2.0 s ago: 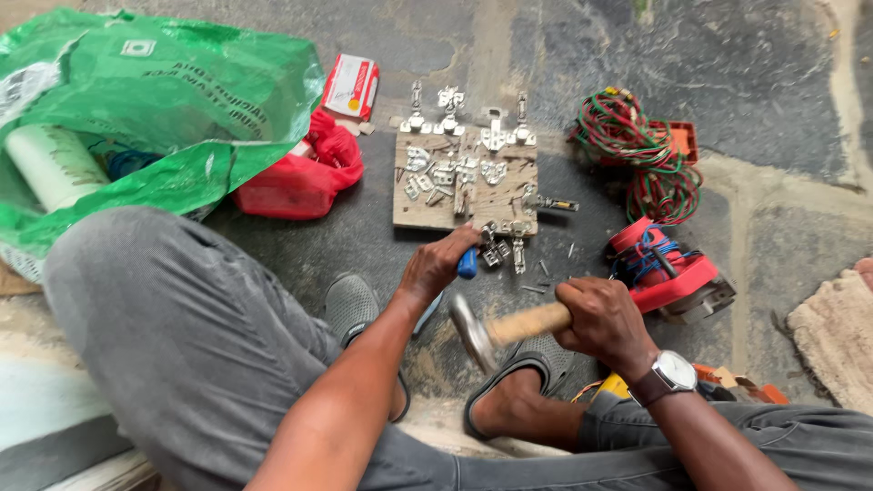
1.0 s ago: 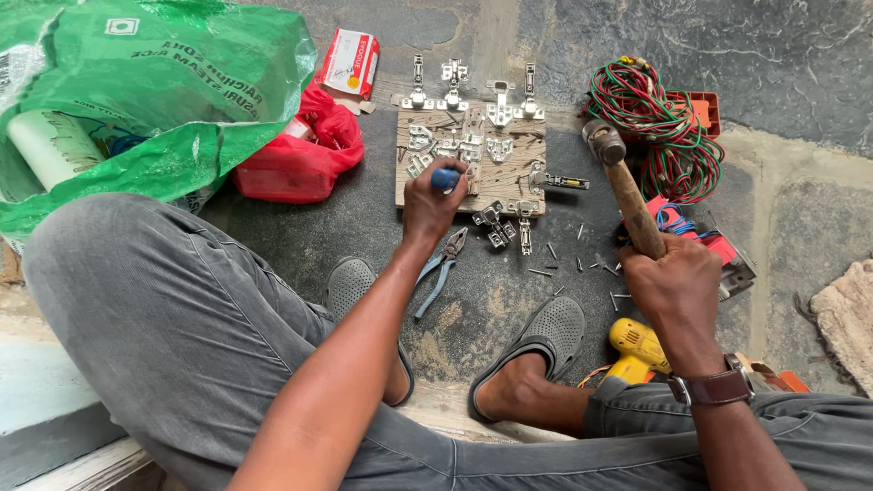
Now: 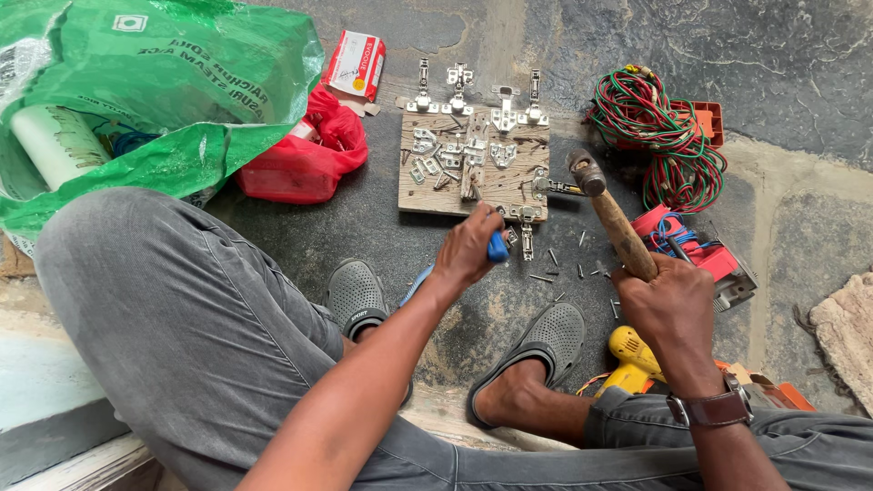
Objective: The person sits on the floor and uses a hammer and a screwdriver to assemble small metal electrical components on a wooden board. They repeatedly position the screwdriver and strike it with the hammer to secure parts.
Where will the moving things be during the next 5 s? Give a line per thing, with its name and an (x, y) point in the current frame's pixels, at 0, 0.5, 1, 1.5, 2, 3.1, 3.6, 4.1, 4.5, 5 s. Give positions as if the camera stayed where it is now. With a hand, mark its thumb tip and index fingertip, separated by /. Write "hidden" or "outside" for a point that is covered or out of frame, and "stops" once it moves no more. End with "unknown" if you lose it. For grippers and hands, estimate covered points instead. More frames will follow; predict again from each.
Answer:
wooden-handled hammer: (619, 232) (616, 227) (579, 265) (548, 317) (529, 288) (534, 298) (656, 215) (664, 202) (668, 194) (665, 190)
blue-handled screwdriver: (492, 240) (441, 166) (481, 202) (479, 221) (472, 239) (468, 248) (391, 162) (459, 142) (466, 148) (467, 152)
left hand: (504, 233)/(496, 233) (469, 171)/(461, 179) (488, 205)/(483, 207) (475, 225)/(480, 218) (469, 235)/(478, 229) (486, 242)/(481, 235) (382, 145)/(391, 150) (485, 147)/(473, 140) (485, 154)/(477, 145) (487, 158)/(478, 149)
right hand: (622, 270)/(632, 264) (622, 267)/(633, 269) (584, 290)/(599, 289) (575, 308)/(588, 305) (573, 306)/(584, 302) (571, 309)/(579, 306) (639, 259)/(646, 276) (639, 252)/(639, 272) stops

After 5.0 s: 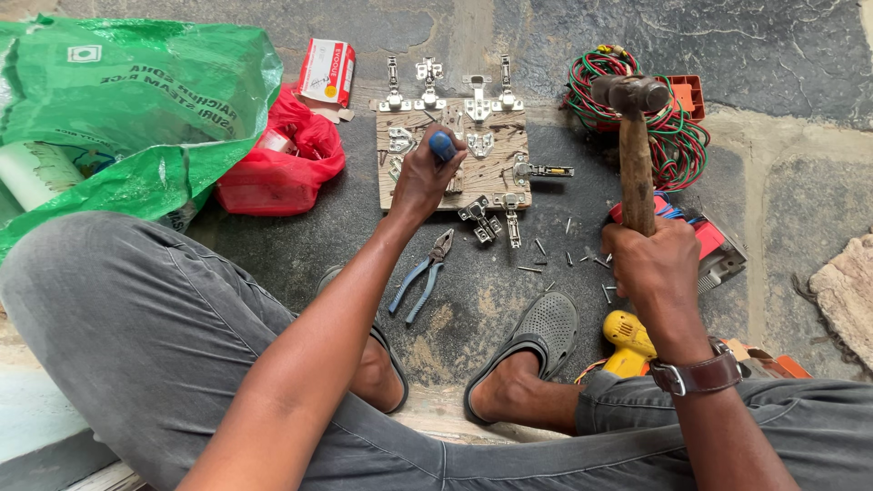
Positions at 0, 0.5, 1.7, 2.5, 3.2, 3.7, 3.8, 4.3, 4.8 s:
wooden-handled hammer: (636, 173) (631, 173) (590, 182) (585, 140) (712, 230) (699, 233) (698, 232) (738, 239) (827, 233)
blue-handled screwdriver: (443, 150) (438, 149) (466, 135) (489, 134) (445, 120) (453, 131) (468, 142) (532, 184) (538, 173)
left hand: (463, 155)/(454, 146) (458, 152)/(449, 146) (480, 146)/(471, 124) (498, 146)/(493, 116) (462, 116)/(448, 112) (480, 140)/(455, 124) (494, 151)/(476, 134) (546, 192)/(571, 171) (551, 178)/(572, 155)
right hand: (611, 236)/(615, 254) (607, 235)/(613, 253) (574, 233)/(597, 242) (551, 185)/(571, 196) (660, 274)/(670, 293) (650, 268)/(663, 291) (650, 268)/(662, 294) (692, 287)/(701, 297) (717, 276)/(729, 295)

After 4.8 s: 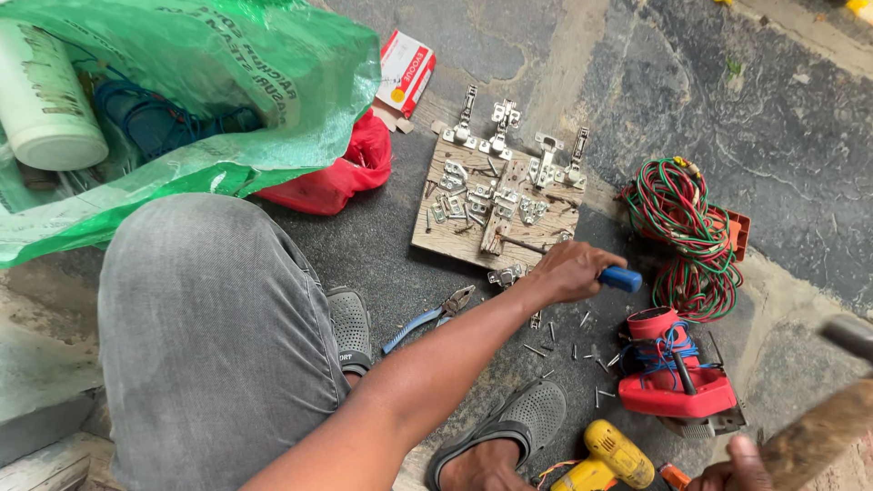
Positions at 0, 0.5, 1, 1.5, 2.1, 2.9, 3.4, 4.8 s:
wooden-handled hammer: (818, 430) (674, 365) (720, 383) (650, 365) (642, 363) (658, 374) (655, 386) (656, 386)
blue-handled screwdriver: (584, 267) (583, 266) (585, 259) (582, 264) (585, 264) (483, 142) (493, 177) (506, 200)
left hand: (595, 279)/(623, 266) (608, 279)/(622, 257) (598, 268)/(618, 260) (592, 270)/(614, 260) (593, 262)/(610, 263) (503, 139)/(495, 121) (510, 180)/(501, 167) (528, 207)/(518, 189)
right hand: (707, 425)/(710, 445) (639, 366)/(637, 372) (669, 368)/(654, 374) (629, 357)/(620, 367) (608, 357)/(598, 369) (633, 377)/(624, 390) (629, 385)/(621, 396) (631, 386)/(622, 397)

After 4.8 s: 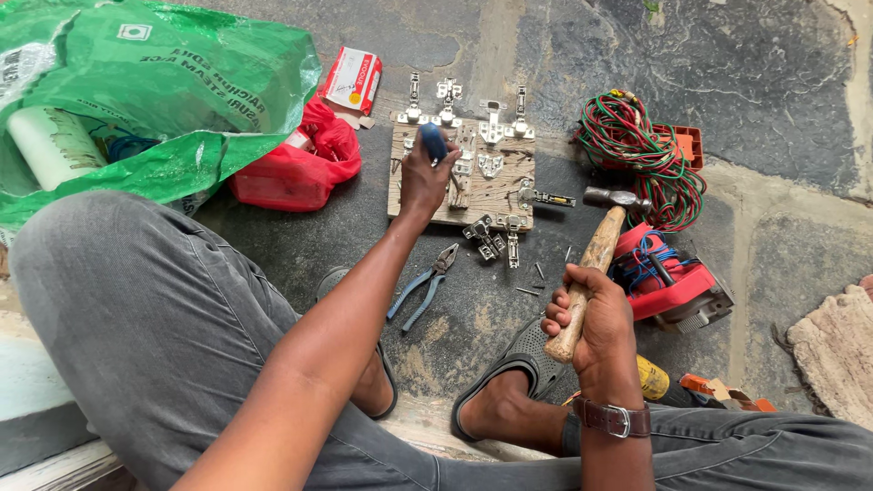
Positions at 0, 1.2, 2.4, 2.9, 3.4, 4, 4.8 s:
wooden-handled hammer: (595, 259) (591, 256) (443, 127) (434, 138) (435, 125) (543, 201) (637, 257)
blue-handled screwdriver: (438, 151) (435, 155) (443, 152) (433, 165) (412, 162) (394, 191) (454, 160)
left hand: (458, 152)/(446, 139) (457, 152)/(442, 141) (463, 156)/(444, 135) (446, 166)/(432, 160) (438, 161)/(426, 159) (402, 174)/(393, 175) (472, 168)/(459, 160)
right hand: (574, 266)/(571, 279) (571, 261)/(569, 275) (466, 182)/(462, 117) (446, 177)/(429, 134) (469, 167)/(456, 132) (551, 259)/(564, 205) (622, 311)/(647, 263)

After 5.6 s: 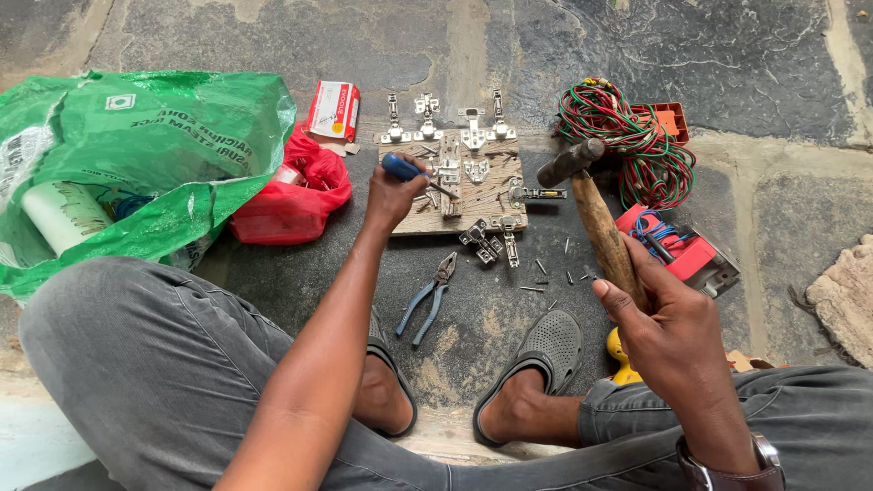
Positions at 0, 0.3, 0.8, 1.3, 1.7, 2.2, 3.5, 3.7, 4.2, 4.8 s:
wooden-handled hammer: (604, 235) (603, 235) (598, 236) (591, 238) (499, 196) (478, 227) (514, 328) (505, 326) (510, 332) (561, 250)
blue-handled screwdriver: (416, 176) (427, 177) (433, 179) (438, 175) (450, 177) (450, 188) (457, 239) (452, 250) (451, 255) (373, 203)
left hand: (428, 179)/(424, 173) (441, 181)/(437, 178) (444, 181)/(441, 177) (451, 184)/(448, 177) (456, 188)/(457, 175) (458, 194)/(460, 179) (452, 248)/(458, 232) (452, 247)/(459, 231) (446, 248)/(456, 235) (379, 187)/(366, 177)
right hand: (600, 287)/(621, 237) (597, 287)/(620, 237) (594, 287)/(616, 237) (582, 283)/(605, 233) (492, 246)/(520, 195) (479, 268)/(494, 219) (531, 326)/(540, 315) (526, 320)/(538, 311) (528, 326)/(539, 318) (560, 273)/(570, 277)

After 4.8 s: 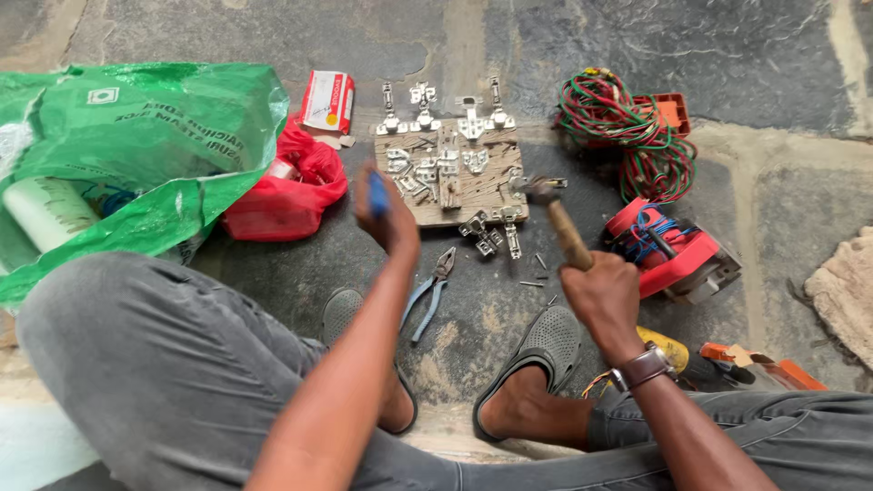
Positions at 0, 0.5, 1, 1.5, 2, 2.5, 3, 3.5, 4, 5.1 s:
wooden-handled hammer: (570, 241) (586, 229) (589, 227) (581, 226) (583, 231) (580, 233) (552, 235) (517, 218) (569, 219) (644, 303)
blue-handled screwdriver: (378, 195) (397, 199) (428, 196) (458, 249) (453, 246) (451, 246) (460, 164) (458, 172) (448, 139) (455, 193)
left hand: (383, 179)/(370, 169) (412, 186)/(411, 182) (445, 196)/(435, 187) (457, 260)/(468, 222) (454, 270)/(462, 221) (454, 262)/(457, 224) (474, 169)/(472, 160) (470, 174)/(467, 165) (460, 143)/(451, 146) (473, 189)/(454, 198)
right hand: (570, 264)/(580, 268) (568, 259)/(574, 278) (568, 260)/(574, 274) (565, 262)/(574, 281) (565, 265)/(575, 280) (562, 267)/(568, 281) (543, 261)/(566, 262) (505, 238)/(530, 236) (551, 253)/(575, 268) (615, 320)/(621, 337)

